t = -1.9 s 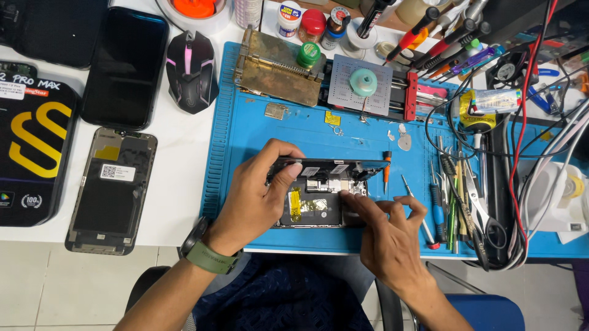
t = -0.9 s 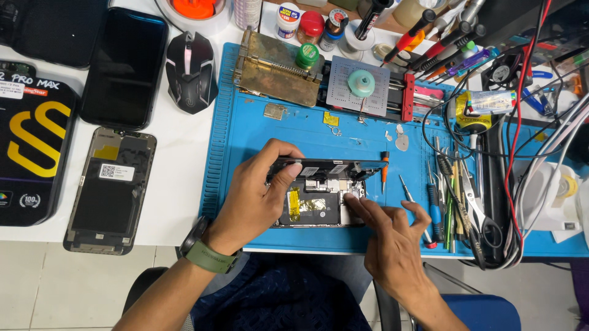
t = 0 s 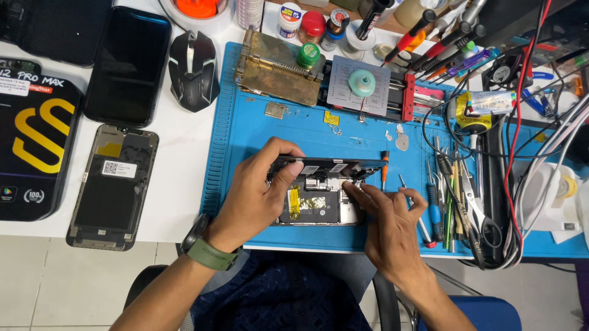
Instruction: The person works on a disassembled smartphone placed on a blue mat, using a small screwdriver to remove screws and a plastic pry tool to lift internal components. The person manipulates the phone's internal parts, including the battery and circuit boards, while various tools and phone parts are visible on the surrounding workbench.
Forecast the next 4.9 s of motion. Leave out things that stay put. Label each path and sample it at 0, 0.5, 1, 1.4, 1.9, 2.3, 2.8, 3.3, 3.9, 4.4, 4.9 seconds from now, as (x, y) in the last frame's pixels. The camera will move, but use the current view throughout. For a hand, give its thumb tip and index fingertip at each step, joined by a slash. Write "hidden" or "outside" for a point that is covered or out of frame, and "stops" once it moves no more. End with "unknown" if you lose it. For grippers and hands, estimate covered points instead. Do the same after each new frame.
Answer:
curved metal tweezers: hidden hidden hidden hidden (477, 208) (351, 212) (344, 215) (338, 220) (317, 194) stops
left hand: (298, 164)/(300, 160) (287, 170)/(307, 156) (299, 182)/(305, 147) (298, 185)/(300, 142) (280, 184)/(295, 140) (277, 184)/(296, 142) stops
right hand: (385, 223)/(361, 188) (377, 216)/(369, 192) (442, 221)/(444, 220) (440, 190)/(446, 192) (473, 204)/(480, 203) (342, 212)/(342, 199) (347, 223)/(344, 206) (344, 228)/(338, 211) (333, 205)/(321, 192) (334, 202)/(320, 192) (332, 199)/(321, 192)

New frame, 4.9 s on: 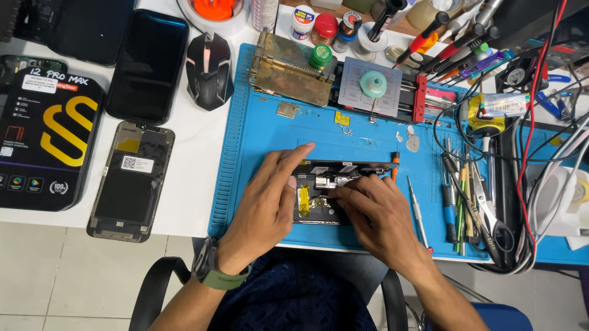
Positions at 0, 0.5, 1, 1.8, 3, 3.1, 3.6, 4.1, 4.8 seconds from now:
curved metal tweezers: (328, 193) (345, 204) (373, 201) (432, 184) stops
small piece of yellow tape: (319, 202) (324, 202) (324, 203) hidden (374, 208) (369, 207) hidden hidden hidden
left hand: (291, 182)/(309, 144) (292, 182)/(308, 144) (294, 182)/(308, 144) (293, 183)/(309, 146) (310, 187)/(312, 147) (309, 187)/(312, 147) (320, 187)/(308, 144) (328, 186)/(317, 149) (330, 192)/(323, 157)
right hand: (342, 198)/(331, 191) (357, 207)/(348, 201) (384, 211)/(381, 198) (344, 214)/(326, 204) (382, 206)/(387, 206) (376, 204)/(381, 202) (362, 195)/(372, 193) (362, 194)/(371, 194) (359, 194)/(367, 191)

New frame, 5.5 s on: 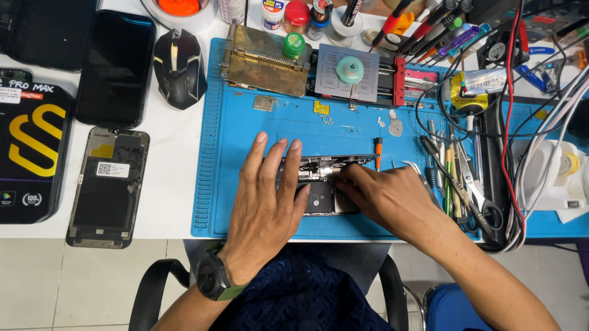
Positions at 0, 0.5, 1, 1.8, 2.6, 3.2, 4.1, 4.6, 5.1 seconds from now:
right hand: (341, 183)/(351, 178) (343, 184)/(358, 179) (344, 190)/(364, 191) (330, 218)/(339, 188) (324, 209)/(340, 176) (322, 202)/(337, 168) (336, 197)/(341, 174) (337, 206)/(339, 185) (340, 213)/(338, 192)

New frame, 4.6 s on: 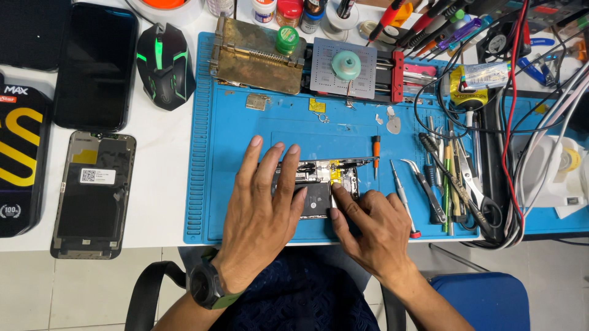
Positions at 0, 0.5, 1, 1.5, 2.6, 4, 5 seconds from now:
right hand: (334, 209)/(336, 186) (337, 215)/(335, 194) (334, 209)/(339, 190) (336, 204)/(338, 186) (331, 200)/(335, 174) (324, 213)/(331, 186) (344, 206)/(340, 190)

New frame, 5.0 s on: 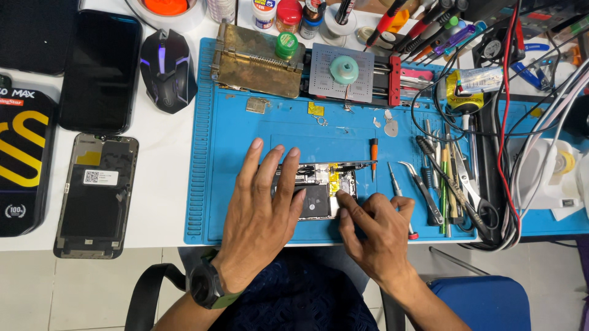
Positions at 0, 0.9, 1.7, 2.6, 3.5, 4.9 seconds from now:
left hand: (306, 189)/(296, 152) (305, 189)/(295, 154) (304, 189)/(295, 153) (305, 192)/(295, 158) (308, 200)/(296, 172) (309, 199)/(298, 169)
right hand: (343, 209)/(338, 192) (334, 240)/(360, 237) (334, 238)/(354, 231) (329, 240)/(357, 248) (321, 237)/(346, 241) (318, 238)/(347, 246)

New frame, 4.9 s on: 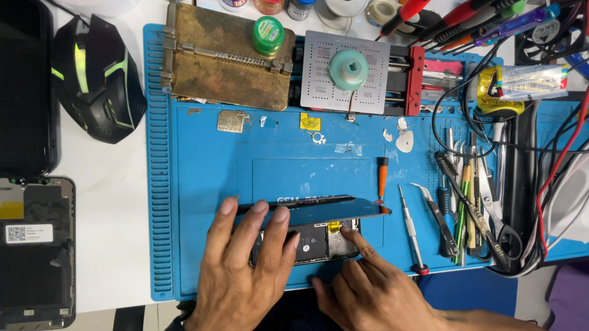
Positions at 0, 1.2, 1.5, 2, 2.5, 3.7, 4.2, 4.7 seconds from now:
silver screwdriver with red cap: (410, 229) (410, 229) (410, 229) (409, 223) (432, 254) (374, 298) (373, 293) (393, 284)
right hand: (312, 284)/(345, 291) (314, 290)/(348, 295) (365, 258)/(362, 237) (401, 228)/(417, 216) (432, 264)/(443, 253) (354, 270)/(357, 264) (355, 272)/(357, 263) (368, 272)/(373, 258)

